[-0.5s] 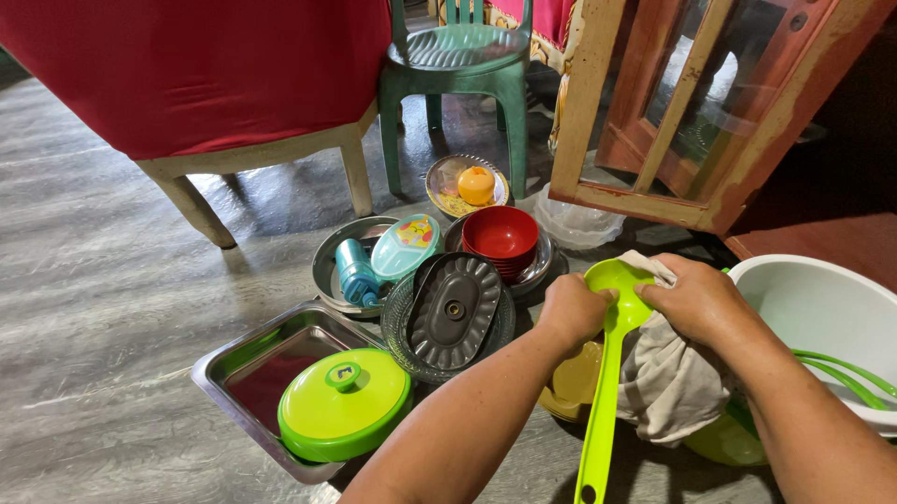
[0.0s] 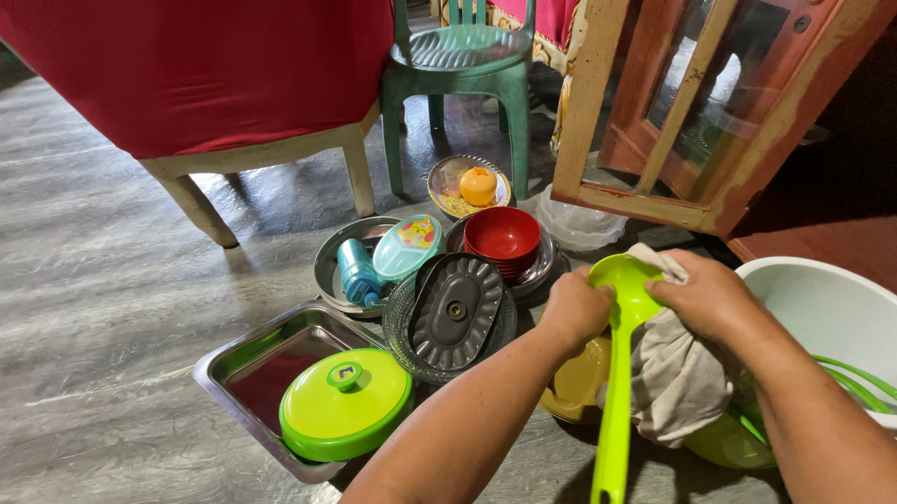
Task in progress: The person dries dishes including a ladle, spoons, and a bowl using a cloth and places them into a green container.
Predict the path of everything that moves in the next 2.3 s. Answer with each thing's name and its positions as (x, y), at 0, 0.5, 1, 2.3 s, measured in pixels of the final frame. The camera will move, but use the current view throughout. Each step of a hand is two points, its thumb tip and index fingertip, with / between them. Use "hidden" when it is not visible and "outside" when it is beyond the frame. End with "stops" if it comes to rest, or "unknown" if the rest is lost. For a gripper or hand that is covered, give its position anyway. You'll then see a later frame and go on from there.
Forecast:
lime green plastic ladle: (619, 350) (601, 334) (601, 334) (621, 356)
off-white dish cloth: (676, 372) (653, 357) (653, 380) (668, 382)
left hand: (612, 290)/(608, 285) (577, 266)/(579, 258) (580, 265)/(586, 254) (607, 287)/(608, 274)
right hand: (649, 287)/(650, 267) (635, 277)/(634, 244) (636, 305)/(624, 286) (640, 302)/(629, 304)

